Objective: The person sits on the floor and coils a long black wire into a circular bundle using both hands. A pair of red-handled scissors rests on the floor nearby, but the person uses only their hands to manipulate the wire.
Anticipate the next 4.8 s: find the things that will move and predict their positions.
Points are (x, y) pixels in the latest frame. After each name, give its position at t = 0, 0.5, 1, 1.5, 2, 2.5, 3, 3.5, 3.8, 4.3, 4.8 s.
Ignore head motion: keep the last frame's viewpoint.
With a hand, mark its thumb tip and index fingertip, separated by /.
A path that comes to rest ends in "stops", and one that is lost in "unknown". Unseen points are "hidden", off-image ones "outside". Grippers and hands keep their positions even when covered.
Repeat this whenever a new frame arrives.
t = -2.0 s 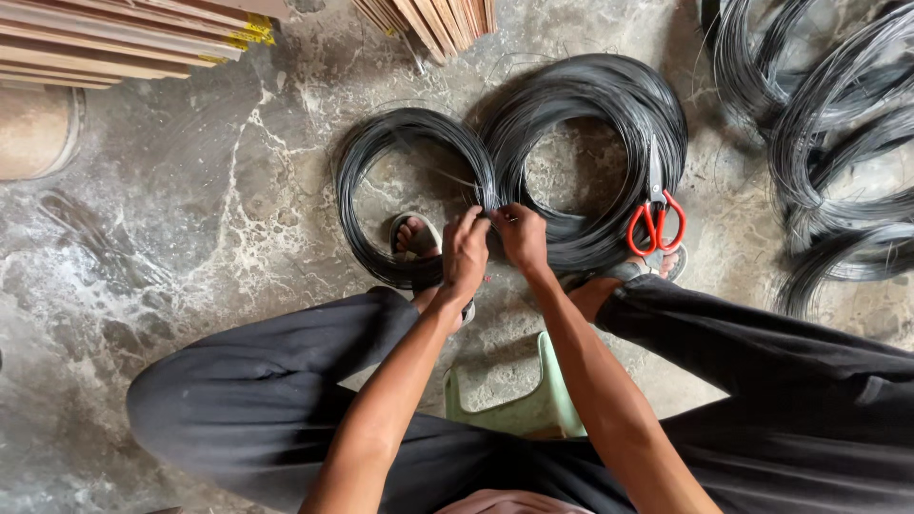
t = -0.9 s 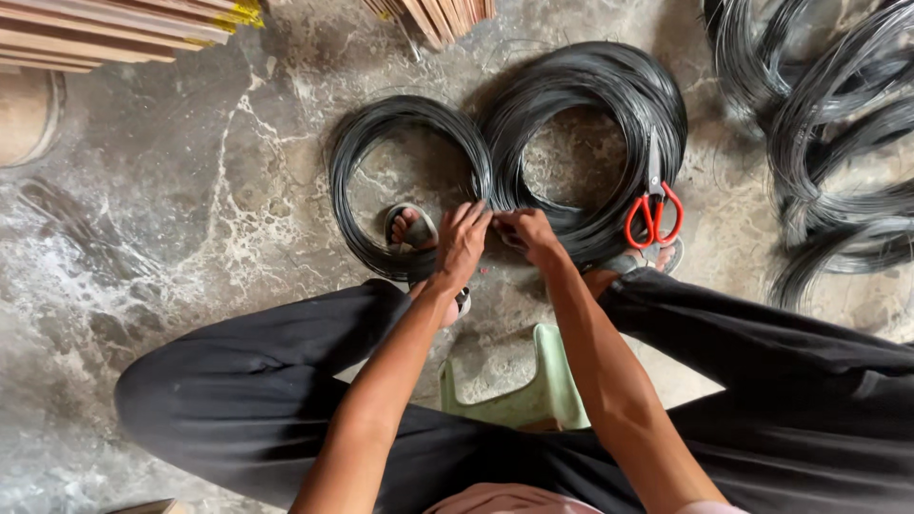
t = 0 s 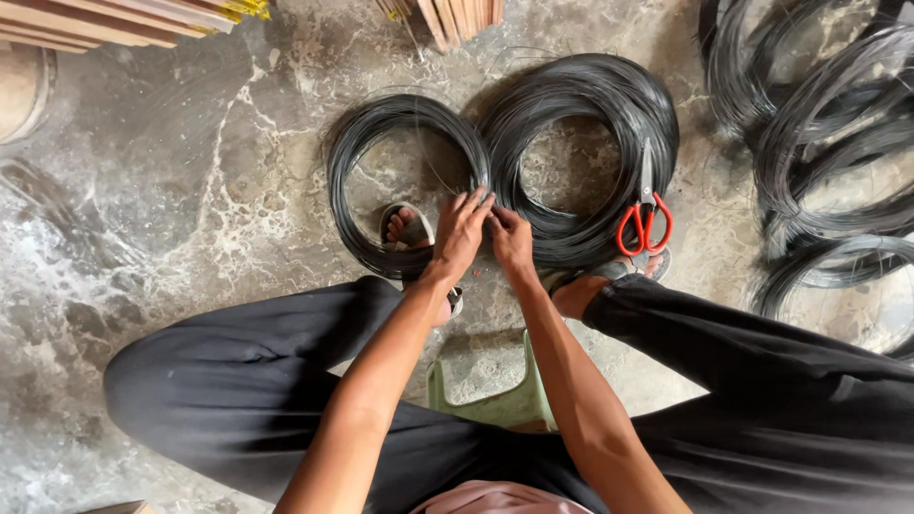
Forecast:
left hand: (490, 219)/(497, 201) (476, 239)/(478, 237) (482, 229)/(479, 225) (478, 248)/(494, 218) (482, 250)/(494, 216) (497, 207)/(498, 207) (480, 218)/(480, 221) (474, 222)/(469, 201) (411, 217)/(413, 218) (373, 199)/(375, 203) (322, 166)/(328, 170)
right hand: (484, 217)/(483, 204) (491, 218)/(494, 218) (480, 229)/(481, 233) (496, 223)/(497, 227) (500, 230)/(504, 213) (498, 240)/(505, 203) (491, 212)/(495, 222) (481, 224)/(477, 219) (459, 232)/(473, 214) (452, 214)/(463, 224) (452, 204)/(469, 220)

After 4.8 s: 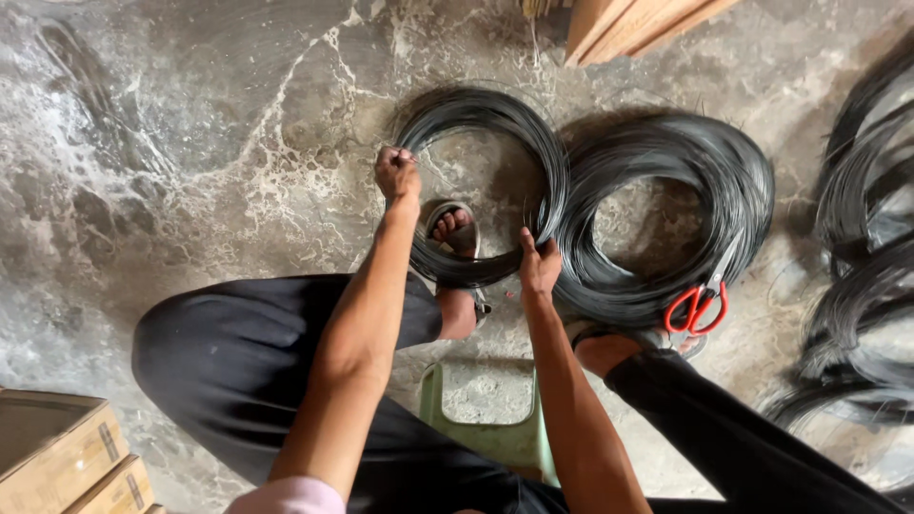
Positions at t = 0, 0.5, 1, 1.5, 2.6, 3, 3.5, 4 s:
small black wire coil: (477, 186) (476, 177) (477, 183) (488, 189) (655, 415) (696, 469) (715, 420) (711, 391)
left hand: (403, 147)/(408, 154) (390, 145)/(391, 152) (384, 151)/(386, 155) (375, 172)/(385, 170) (622, 425)/(623, 438) (711, 402)/(721, 425) (693, 364)/(704, 378) (643, 282)/(651, 294)
right hand: (523, 229)/(532, 249) (519, 236)/(550, 237) (407, 143)/(412, 160) (394, 137)/(407, 150) (619, 359)/(613, 338) (649, 448)/(641, 426) (650, 402)/(649, 390) (670, 400)/(668, 387)

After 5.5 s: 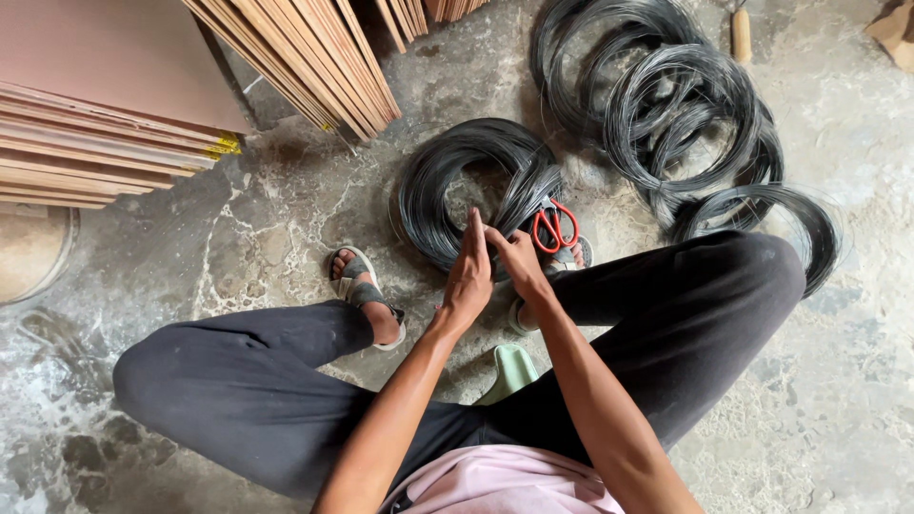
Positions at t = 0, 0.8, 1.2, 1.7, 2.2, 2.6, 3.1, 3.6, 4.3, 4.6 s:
small black wire coil: (514, 217) (514, 210) (519, 209) (519, 215) (521, 215) (524, 220) (522, 217) (509, 199) (514, 216) (515, 216)
left hand: (484, 274)/(478, 218) (494, 265)/(478, 219) (485, 250)/(497, 191) (486, 247)/(484, 208) (495, 260)/(491, 216) (510, 257)/(533, 239) (513, 250)/(523, 226) (497, 232)/(497, 209) (497, 240)/(520, 217) (502, 244)/(519, 227)
right hand: (486, 240)/(487, 249) (488, 242)/(486, 230) (499, 255)/(499, 257) (515, 269)/(501, 248) (511, 258)/(502, 255) (520, 264)/(508, 264) (511, 264)/(521, 282) (506, 253)/(512, 227) (519, 225)/(524, 252) (518, 236)/(525, 259)

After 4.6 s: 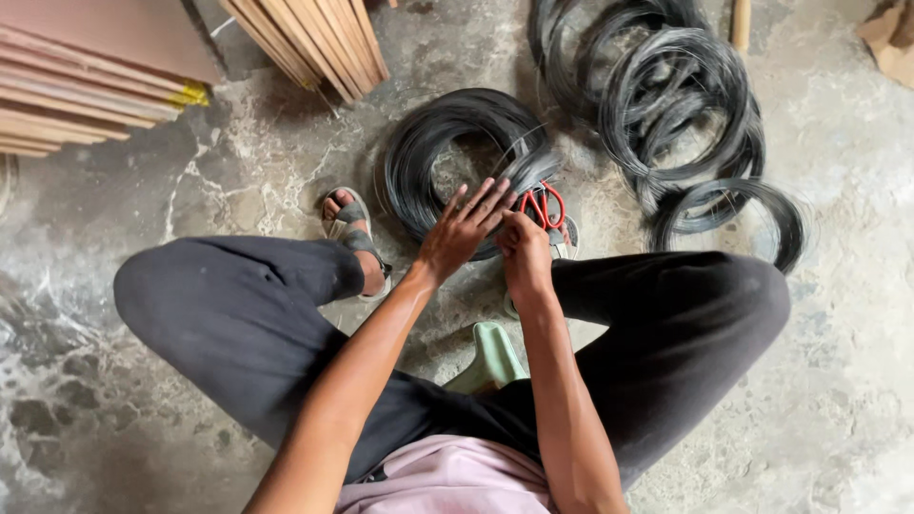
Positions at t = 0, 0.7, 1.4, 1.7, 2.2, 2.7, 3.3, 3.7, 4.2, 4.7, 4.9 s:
small black wire coil: (507, 197) (518, 197) (526, 203) (529, 202) (524, 205) (523, 204) (508, 201) stops
left hand: (492, 226)/(510, 209) (515, 228)/(533, 199) (523, 232)/(541, 207) (526, 231)/(545, 205) (519, 233)/(543, 208) (532, 228)/(532, 190) (529, 230)/(526, 204) (528, 228)/(506, 210) (514, 220)/(494, 194) (519, 216)/(504, 196) (524, 218)/(511, 201)
right hand: (509, 218)/(515, 243) (524, 225)/(532, 248) (525, 243)/(518, 266) (527, 245)/(519, 265) (529, 246)/(525, 268) (525, 228)/(520, 244) (473, 197)/(486, 204) (467, 162)/(469, 173) (471, 168)/(468, 172) (464, 174)/(469, 175) (532, 140)/(534, 137)

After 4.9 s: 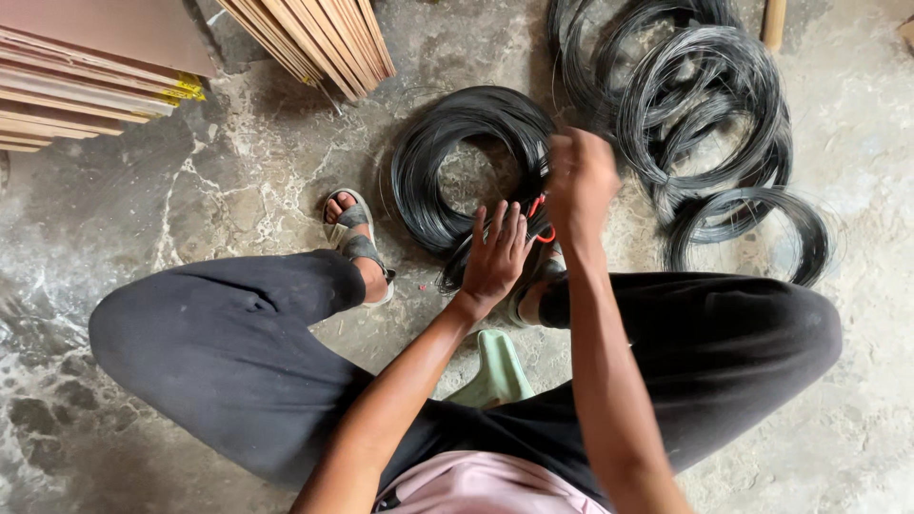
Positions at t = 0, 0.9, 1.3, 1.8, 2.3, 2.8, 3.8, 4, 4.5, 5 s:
small black wire coil: (523, 221) (526, 198) (533, 196) (532, 201) (529, 197) (537, 208) (541, 213) (544, 216) (548, 218) (532, 223)
left hand: (538, 242)/(525, 223) (512, 229)/(500, 215) (520, 224)/(505, 205) (522, 233)/(509, 212) (513, 232)/(505, 211) (525, 241)/(517, 221) (523, 241)/(520, 213) (523, 246)/(525, 217) (530, 245)/(532, 218) (537, 256)/(537, 228)
right hand: (551, 159)/(552, 155) (519, 228)/(524, 221) (523, 259)/(510, 248) (485, 257)/(481, 258) (478, 242)/(478, 242) (505, 226)/(500, 218) (541, 233)/(532, 232) (543, 240)/(533, 242) (533, 244)/(531, 249) (535, 240)/(535, 245)

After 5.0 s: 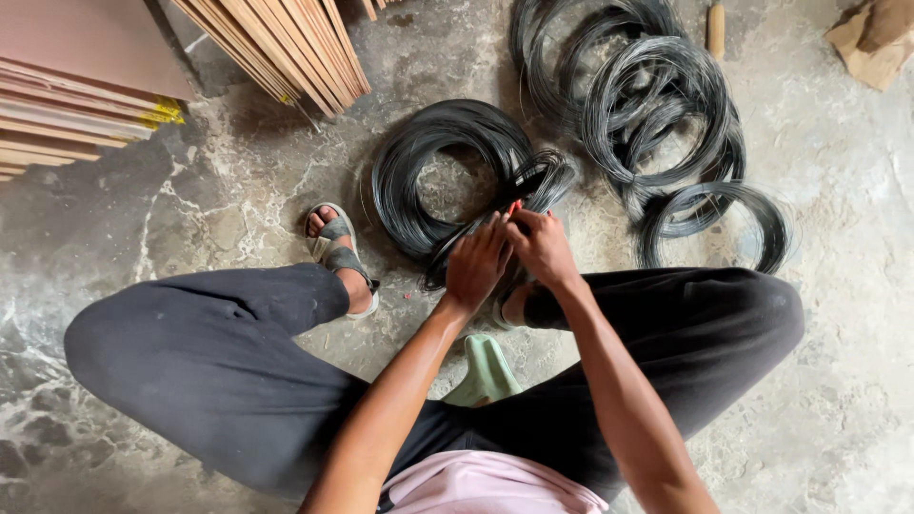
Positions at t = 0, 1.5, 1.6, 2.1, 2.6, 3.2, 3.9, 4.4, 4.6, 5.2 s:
small black wire coil: (506, 218) (499, 182) (499, 182) (493, 179) (496, 188) (511, 212) (505, 194) (500, 194) stops
left hand: (512, 250)/(510, 223) (469, 214)/(481, 180) (471, 210)/(482, 184) (477, 215)/(464, 182) (481, 218)/(477, 193) (499, 241)/(500, 220) (491, 227)/(485, 206) (483, 221)/(475, 197) stops
right hand: (508, 234)/(510, 240) (474, 211)/(471, 217) (469, 218)/(471, 217) (461, 225)/(464, 223) (468, 205)/(457, 206) (489, 215)/(481, 216) (496, 220)/(493, 214) (491, 226)/(487, 225) (507, 229)/(489, 229) (492, 241)/(476, 232)

